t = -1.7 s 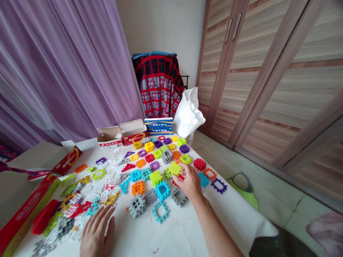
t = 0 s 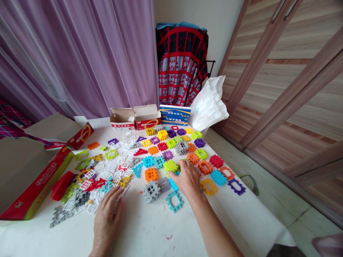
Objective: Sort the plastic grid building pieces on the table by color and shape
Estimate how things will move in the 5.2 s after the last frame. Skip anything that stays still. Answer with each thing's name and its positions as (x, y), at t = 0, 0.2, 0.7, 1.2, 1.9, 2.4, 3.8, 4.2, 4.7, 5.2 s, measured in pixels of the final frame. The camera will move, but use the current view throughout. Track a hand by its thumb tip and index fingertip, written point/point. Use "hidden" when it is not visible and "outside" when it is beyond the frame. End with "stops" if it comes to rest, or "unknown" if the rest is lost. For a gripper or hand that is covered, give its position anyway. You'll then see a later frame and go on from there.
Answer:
lime green round-window piece: (111, 154) (111, 154) (111, 154) (111, 154) (107, 156) (101, 176) (141, 164) hidden hidden hidden
left hand: (121, 199)/(124, 189) (120, 199)/(123, 189) (120, 200)/(123, 190) (110, 196)/(114, 186) (88, 190)/(90, 182) (93, 184)/(96, 179) (94, 188)/(100, 183) stops
right hand: (170, 170)/(175, 164) (175, 169)/(168, 160) (175, 170)/(164, 164) (166, 164)/(158, 161) (113, 158)/(108, 156) (103, 179)/(103, 176) (141, 172)/(147, 161) (168, 143)/(175, 139) (169, 143)/(177, 139) (166, 144)/(170, 141)

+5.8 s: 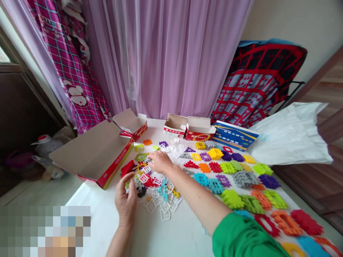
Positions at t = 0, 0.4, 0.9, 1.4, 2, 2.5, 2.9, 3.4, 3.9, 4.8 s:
lime green arch frame piece: (141, 157) (139, 157) (158, 176) (179, 192) (216, 202) (244, 210) (273, 202) (251, 200) stops
left hand: (134, 179)/(134, 175) (132, 178)/(131, 173) (151, 179)/(151, 180) (178, 197)/(169, 194) (217, 211)/(204, 207) (251, 222)/(232, 217) (220, 223)/(205, 211) (201, 224)/(185, 211) (198, 225)/(183, 212) (148, 179)/(150, 174)
right hand: (149, 163)/(147, 160) (139, 158)/(142, 158) (161, 173)/(158, 177) (179, 205)/(183, 186) (226, 204)/(214, 186) (240, 223)/(238, 198) (273, 214)/(266, 194) (267, 214)/(260, 195) (267, 216)/(264, 212) (244, 190)/(236, 187)

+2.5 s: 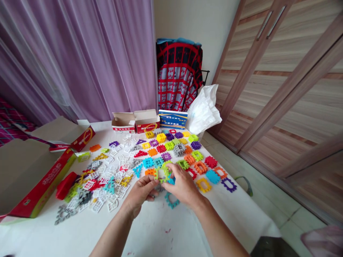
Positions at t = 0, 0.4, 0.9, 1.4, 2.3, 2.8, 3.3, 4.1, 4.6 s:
lime green arch frame piece: (165, 173) (191, 160) (181, 165) stops
lime green window piece: (84, 157) (84, 157) (84, 157) (84, 157) (84, 157) (84, 157) (81, 157) (125, 175) (153, 186)
red flat roof piece: (66, 185) (66, 185) (66, 185) (66, 185) (66, 185) (70, 182) (73, 182) (78, 179) (78, 179)
left hand: (162, 180)/(158, 183) (144, 191)/(143, 188) (132, 199)/(129, 196) (130, 201)/(127, 198) (89, 185)/(93, 180) (72, 192)/(70, 185) (72, 192)/(72, 185) (111, 182)/(114, 180) (148, 188)/(144, 197)
right hand: (165, 184)/(164, 167) (192, 168)/(188, 156) (190, 170)/(187, 159) (189, 171)/(190, 169) (173, 160)/(169, 160) (91, 164)/(86, 163) (89, 159)/(92, 158) (130, 170)/(124, 168) (154, 191)/(152, 178)

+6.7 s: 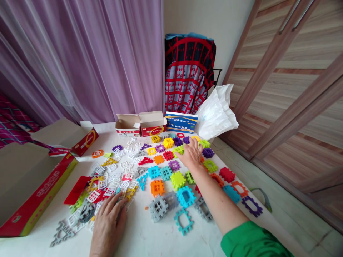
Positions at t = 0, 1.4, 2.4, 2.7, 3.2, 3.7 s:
red flat roof piece: (78, 190) (78, 190) (77, 191) (68, 178) hidden hidden
left hand: (125, 207)/(127, 200) (125, 208)/(128, 201) (80, 198)/(70, 190) (67, 188)/(63, 181) (89, 167)/(94, 158) (104, 151)/(103, 150)
right hand: (177, 151)/(184, 149) (180, 154)/(170, 150) (164, 166)/(159, 166) (150, 180)/(143, 176) (159, 166)/(155, 164) (167, 161)/(163, 158)

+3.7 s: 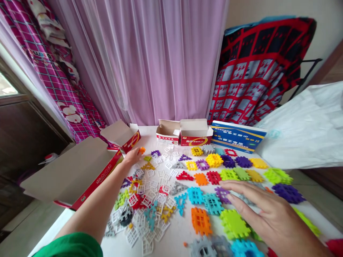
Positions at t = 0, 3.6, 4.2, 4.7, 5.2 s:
orange square grid piece: (141, 151) (272, 192) (276, 200) stops
left hand: (144, 152)/(144, 151) (140, 220)/(137, 205) (140, 222)/(137, 206) (141, 222)/(141, 208) (133, 214)/(124, 201)
right hand: (231, 197)/(221, 187) (281, 202)/(266, 196) (283, 203)/(266, 198) (286, 218)/(265, 210) unknown

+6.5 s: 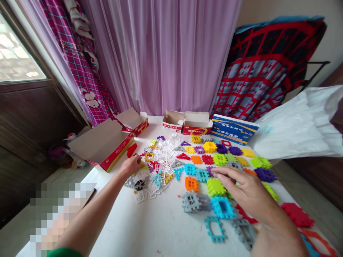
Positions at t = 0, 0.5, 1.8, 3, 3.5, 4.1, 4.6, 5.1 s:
yellow square frame piece: (148, 157) (148, 157) (149, 156) (199, 192) (230, 218) (263, 225) (275, 212) (244, 158)
left hand: (143, 165)/(141, 162) (139, 165)/(142, 162) (149, 161)/(148, 157) (196, 191)/(193, 184) (224, 213)/(209, 207) (180, 186)/(179, 180) (160, 178)/(161, 170) (156, 177)/(155, 169)
right hand: (219, 176)/(211, 172) (217, 177)/(208, 174) (216, 176)/(208, 174) (200, 204)/(195, 181) (221, 225)/(215, 199) (259, 235)/(251, 207) (274, 222)/(267, 199) (243, 167)/(240, 153)

